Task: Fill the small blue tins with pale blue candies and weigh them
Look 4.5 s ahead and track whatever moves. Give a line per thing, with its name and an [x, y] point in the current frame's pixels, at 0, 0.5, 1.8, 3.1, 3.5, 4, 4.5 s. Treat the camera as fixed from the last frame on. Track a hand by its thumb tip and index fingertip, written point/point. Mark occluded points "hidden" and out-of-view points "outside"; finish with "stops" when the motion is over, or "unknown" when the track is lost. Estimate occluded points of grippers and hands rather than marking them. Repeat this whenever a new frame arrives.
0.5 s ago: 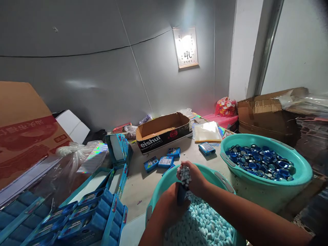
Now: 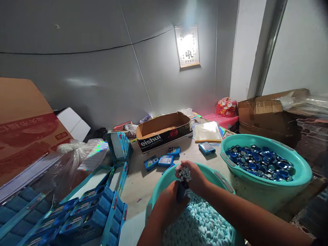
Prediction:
small blue tin: [181, 191] [180, 191] [179, 183] [176, 187] [173, 183] [177, 192] [181, 194]
handful of pale blue candies: hidden hidden hidden hidden [180, 205] [172, 172] [173, 173]
left hand: [185, 199]/[185, 187] [184, 199]/[185, 179] [179, 191]/[175, 180] [177, 192]/[172, 181] [177, 193]/[171, 178] [176, 198]/[175, 187] [181, 203]/[177, 193]
right hand: [182, 161]/[181, 169] [183, 159]/[181, 168] [181, 159]/[175, 166] unknown

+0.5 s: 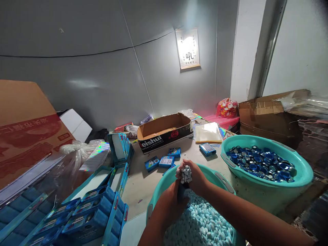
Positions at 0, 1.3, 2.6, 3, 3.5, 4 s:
small blue tin: [181, 191] [179, 184] [176, 187] [173, 184] [178, 192] [182, 195]
handful of pale blue candies: hidden hidden hidden [180, 206] [172, 172] [174, 174]
left hand: [185, 200]/[186, 180] [180, 192]/[176, 180] [177, 193]/[173, 182] [178, 193]/[172, 179] [177, 198]/[175, 187] [181, 204]/[178, 194]
right hand: [183, 160]/[182, 169] [182, 160]/[176, 166] unknown

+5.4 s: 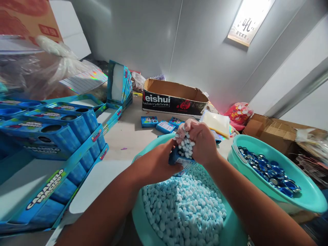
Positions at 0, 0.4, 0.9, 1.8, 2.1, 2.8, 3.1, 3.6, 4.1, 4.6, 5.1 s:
small blue tin: [181, 162] [181, 162] [183, 163] [174, 144] [171, 142] [171, 150] [173, 149] [173, 150] [174, 151] [173, 150] [169, 146]
handful of pale blue candies: [186, 144] [185, 145] [190, 157] hidden hidden hidden hidden hidden hidden hidden hidden
left hand: [181, 166]/[183, 148] [181, 166]/[185, 148] [182, 169]/[184, 151] [177, 149]/[171, 138] [175, 148]/[168, 138] [176, 153]/[173, 141] [178, 152]/[173, 140] [178, 154]/[175, 141] [178, 154]/[177, 141] [177, 152]/[173, 140] [175, 149]/[169, 139]
right hand: [192, 124]/[190, 130] [194, 118]/[196, 137] [198, 116]/[200, 138] [184, 121]/[185, 134] [179, 126]/[182, 134] [180, 123]/[176, 133] [187, 120]/[182, 129] [184, 120]/[179, 132] [189, 117]/[184, 136] [197, 114]/[173, 136] [175, 133]/[178, 142]

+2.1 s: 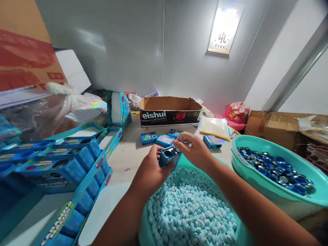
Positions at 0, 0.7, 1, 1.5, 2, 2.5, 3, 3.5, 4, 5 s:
small blue tin: [170, 156] [170, 164] [172, 163] [172, 164] [173, 165] [172, 164] [168, 161] [164, 152] [165, 151] [169, 156]
left hand: [174, 162]/[166, 152] [175, 167]/[171, 155] [176, 165]/[171, 154] [177, 167]/[173, 154] [177, 168]/[175, 154] [176, 165]/[171, 154] [174, 163]/[168, 153] [169, 155]/[159, 145] [169, 155]/[158, 144] [174, 157]/[163, 146]
right hand: [173, 141]/[178, 147] [171, 139]/[170, 148] [176, 136]/[175, 144] [174, 136]/[173, 147] [178, 133]/[178, 150] [183, 130]/[167, 152] [171, 147]/[175, 156] [182, 139]/[180, 138] [149, 205]/[161, 198] [155, 208]/[158, 193]

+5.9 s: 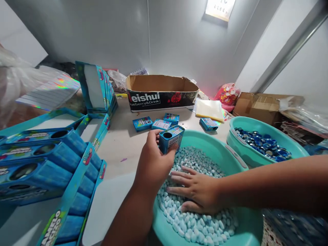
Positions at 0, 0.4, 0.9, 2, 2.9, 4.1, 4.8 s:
small blue tin: [172, 139] [171, 141] [171, 140] [171, 141] [175, 147] [172, 144] [182, 159]
handful of pale blue candies: hidden hidden hidden hidden hidden [182, 158] [186, 132]
left hand: [175, 144]/[165, 133] [176, 143]/[164, 133] [177, 144]/[165, 133] [177, 146]/[164, 136] [176, 155]/[171, 142] [179, 155]/[168, 140] [185, 161]/[180, 147]
right hand: [180, 201]/[167, 180] [180, 165]/[174, 155] [178, 201]/[168, 174] [198, 190]/[194, 186] [163, 184]/[157, 174] [178, 179]/[176, 169] [179, 123]/[179, 123]

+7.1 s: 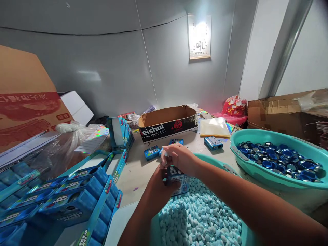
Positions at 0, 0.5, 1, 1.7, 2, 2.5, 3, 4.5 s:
small blue tin: [176, 181] [170, 172] [166, 171] [162, 171] [162, 172] [161, 175] [165, 167] [169, 147]
left hand: [179, 183]/[176, 164] [175, 175]/[168, 165] [172, 171]/[161, 163] [170, 170]/[160, 162] [171, 170]/[162, 162] [172, 174]/[166, 165] [172, 170]/[163, 158] [153, 173]/[148, 175]
right hand: [163, 147]/[166, 161] [159, 150]/[163, 164] [160, 150]/[165, 165] [156, 157]/[165, 168] [156, 159]/[167, 169] [153, 166]/[168, 174] [161, 148]/[163, 157] [172, 135]/[172, 140]

